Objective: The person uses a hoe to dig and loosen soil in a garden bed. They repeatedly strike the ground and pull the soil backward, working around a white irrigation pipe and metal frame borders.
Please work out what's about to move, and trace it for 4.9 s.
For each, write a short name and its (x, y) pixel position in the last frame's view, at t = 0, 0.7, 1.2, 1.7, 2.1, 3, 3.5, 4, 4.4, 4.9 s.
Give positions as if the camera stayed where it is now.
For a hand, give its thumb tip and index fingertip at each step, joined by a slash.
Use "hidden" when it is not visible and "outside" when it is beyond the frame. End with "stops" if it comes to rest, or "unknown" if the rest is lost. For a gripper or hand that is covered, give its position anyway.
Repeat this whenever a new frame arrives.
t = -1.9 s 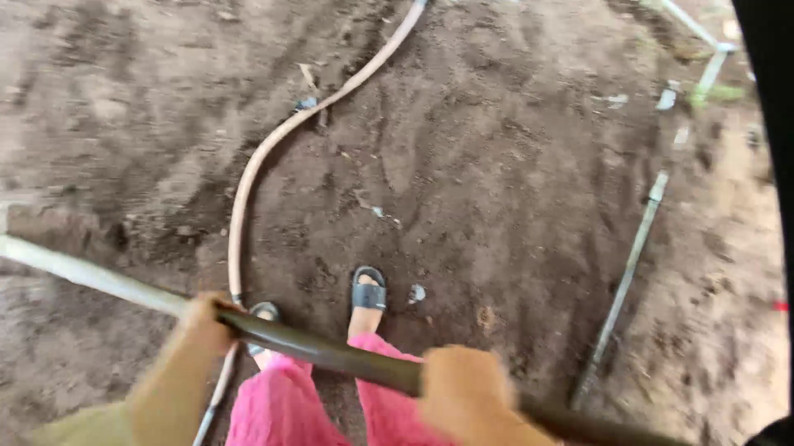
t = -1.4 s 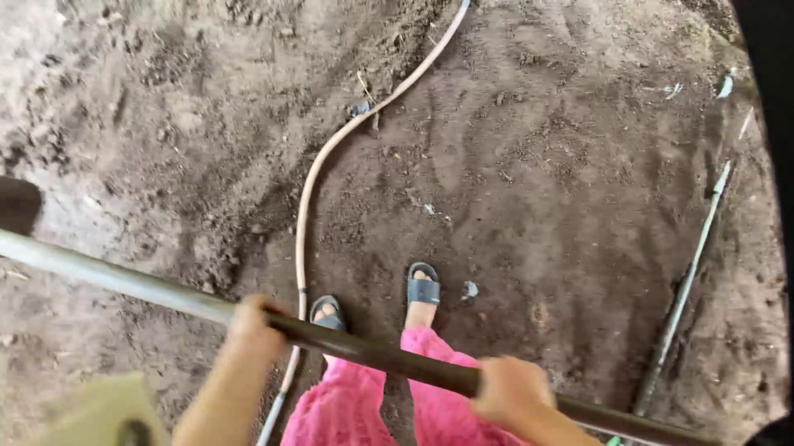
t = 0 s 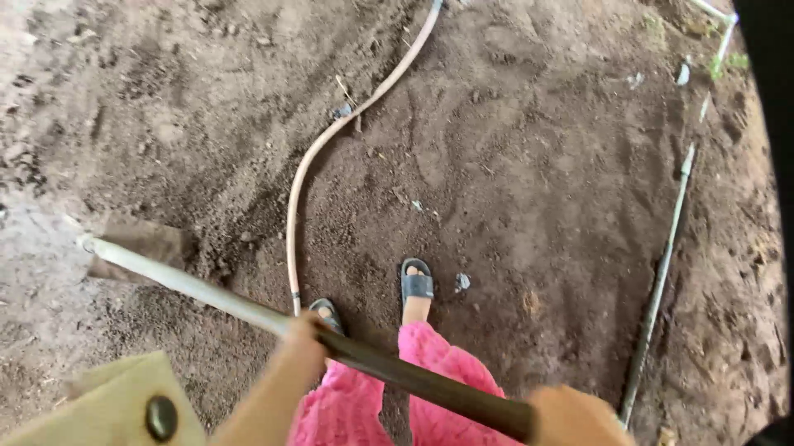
long-handled hoe: (354, 354) (270, 315) (356, 343) (336, 345) (335, 332) (334, 346) (352, 349) (294, 334) (339, 378) (315, 352)
left hand: (308, 309)/(318, 330) (188, 260)/(178, 263) (323, 305)/(321, 306) (256, 303)/(265, 310) (296, 333)/(292, 311) (292, 331)/(296, 317) (306, 312)/(315, 306) (239, 286)/(241, 282) (311, 336)/(303, 341) (268, 300)/(265, 307)
right hand: (527, 420)/(517, 425) (415, 373)/(404, 361) (504, 441)/(506, 437) (476, 423)/(478, 424) (489, 404)/(491, 403) (462, 421)/(480, 421) outside/(483, 442) (433, 417)/(436, 411) outside (457, 416)/(442, 413)

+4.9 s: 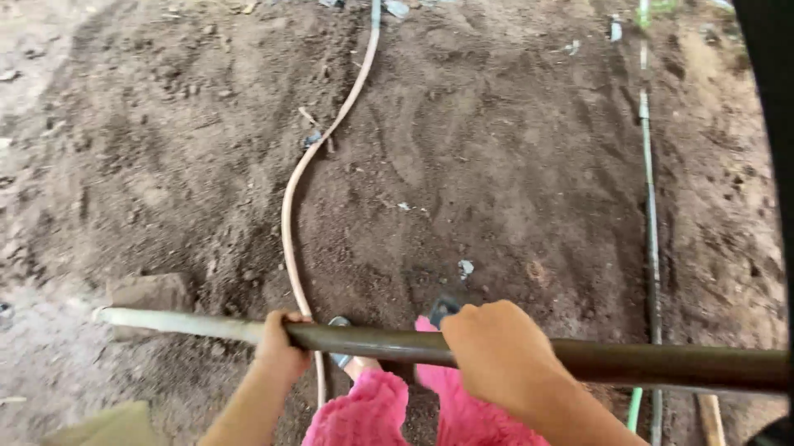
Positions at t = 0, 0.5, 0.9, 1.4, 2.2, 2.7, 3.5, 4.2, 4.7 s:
long-handled hoe: (341, 339) (343, 364) (335, 390) (302, 417) outside outside outside outside outside
left hand: (288, 311)/(287, 317) (302, 320)/(296, 329) (295, 337)/(295, 341) (262, 351)/(259, 360) (169, 409)/(155, 443) (289, 436)/outside (328, 442)/(331, 445) (285, 397)/(281, 404) outside/(242, 413)
right hand: (482, 354)/(468, 357) (451, 388)/(443, 405) (433, 436)/(427, 440) outside outside outside outside outside outside

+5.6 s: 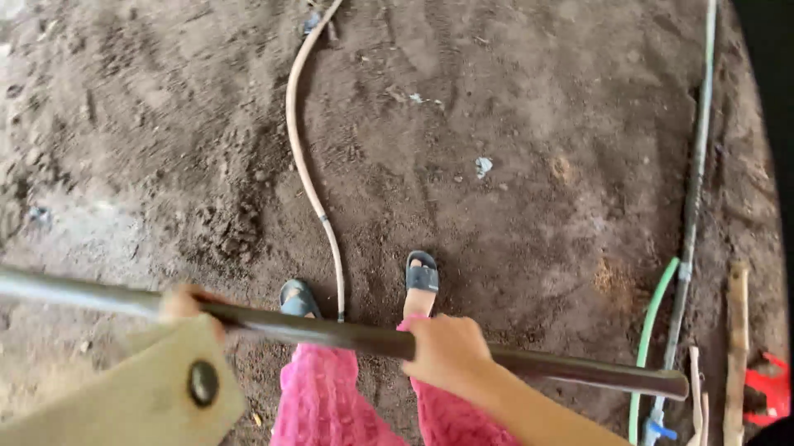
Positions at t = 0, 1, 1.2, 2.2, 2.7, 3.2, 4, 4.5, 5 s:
long-handled hoe: (273, 325) (223, 355) (281, 381) (372, 396) (307, 306) (382, 354) (371, 386) (259, 396) (284, 388)
left hand: (230, 291)/(233, 282) (170, 329)/(182, 330) (255, 328)/(249, 328) (354, 345)/(347, 349) (238, 274)/(252, 262) (329, 328)/(337, 311) (332, 350)/(331, 339) (225, 331)/(213, 337) (263, 327)/(251, 332)
right hand: (416, 362)/(424, 351) (334, 424)/(341, 417) outside/(361, 369) outside (425, 389)/(422, 364) (511, 422)/(528, 422) outside outside outside

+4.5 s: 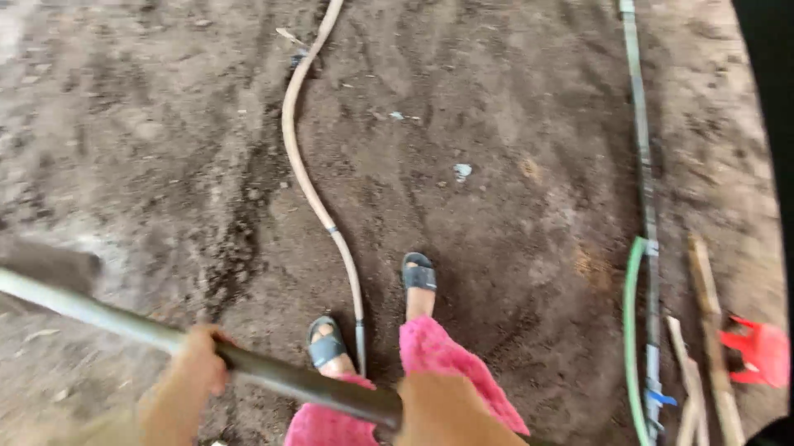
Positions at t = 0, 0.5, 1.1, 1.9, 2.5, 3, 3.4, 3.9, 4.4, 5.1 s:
long-handled hoe: (279, 377) (308, 357) (300, 377) outside outside outside outside outside outside outside
left hand: (228, 338)/(218, 342) (270, 325)/(259, 329) (259, 334)/(253, 338) (279, 392)/(276, 405) (272, 412)/(268, 424) (255, 420)/(256, 421) (308, 429)/outside (105, 425)/(95, 445) (292, 437)/outside (291, 427)/(292, 424)
right hand: (393, 429)/(401, 421) (459, 398)/(450, 386) (446, 431)/(437, 422) outside outside outside outside outside outside outside

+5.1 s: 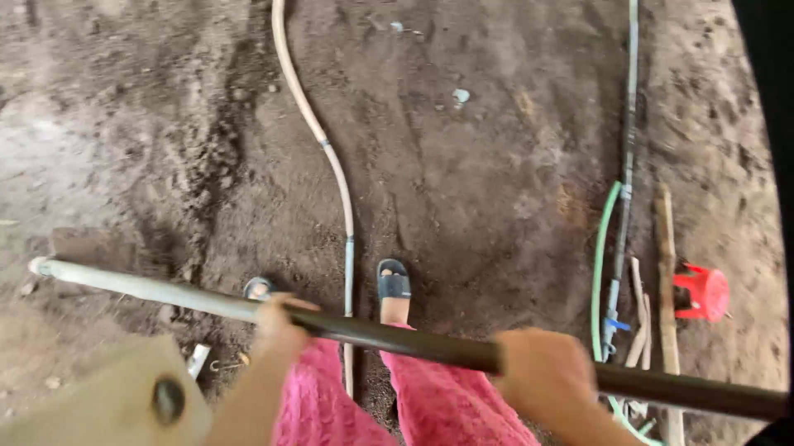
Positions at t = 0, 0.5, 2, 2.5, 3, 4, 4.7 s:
long-handled hoe: (341, 330) (228, 322) (334, 334) (315, 303) (320, 270) (366, 233) (304, 149)
left hand: (287, 307)/(288, 303) (124, 299)/(128, 301) (287, 310)/(281, 307) (260, 284)/(264, 269) (272, 259)/(270, 231) (319, 201)/(315, 223) (232, 135)/(233, 140)
right hand: (484, 367)/(487, 367) (396, 330)/(389, 329) (486, 384)/(483, 383) (444, 366)/(433, 345) (455, 342)/(441, 336) (476, 263)/(460, 264) (464, 162)/(457, 163)

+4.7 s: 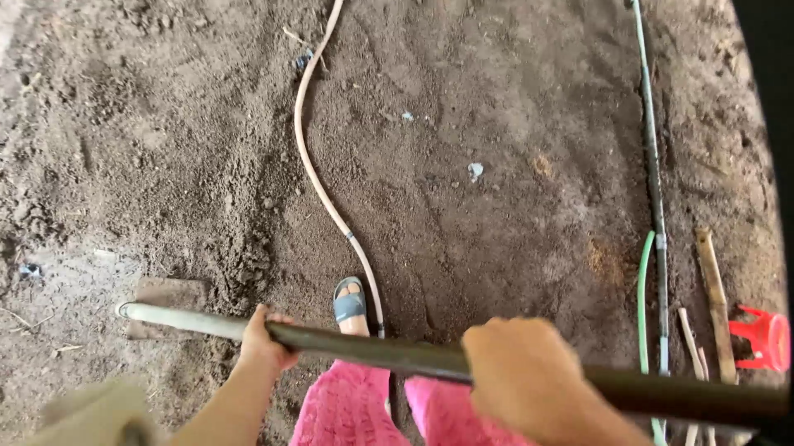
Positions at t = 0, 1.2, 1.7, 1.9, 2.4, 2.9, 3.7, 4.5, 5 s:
long-handled hoe: (335, 344) (391, 370) (275, 365) (350, 370) (366, 369) (444, 389) (386, 331) (382, 326) (429, 360)
left hand: (267, 308)/(269, 314) (343, 337)/(336, 347) (170, 319)/(169, 335) (283, 329)/(284, 337) (316, 367)/(323, 353) (387, 360)/(388, 367) (337, 313)/(344, 308) (327, 315)/(331, 294) (393, 334)/(389, 337)
right hand: (493, 384)/(486, 377) (565, 416)/(567, 410) (433, 389)/(429, 390) (491, 420)/(474, 399) (530, 410)/(530, 411) (625, 433)/(625, 423) (537, 403)/(539, 396) (499, 385)/(509, 388) (600, 416)/(593, 408)

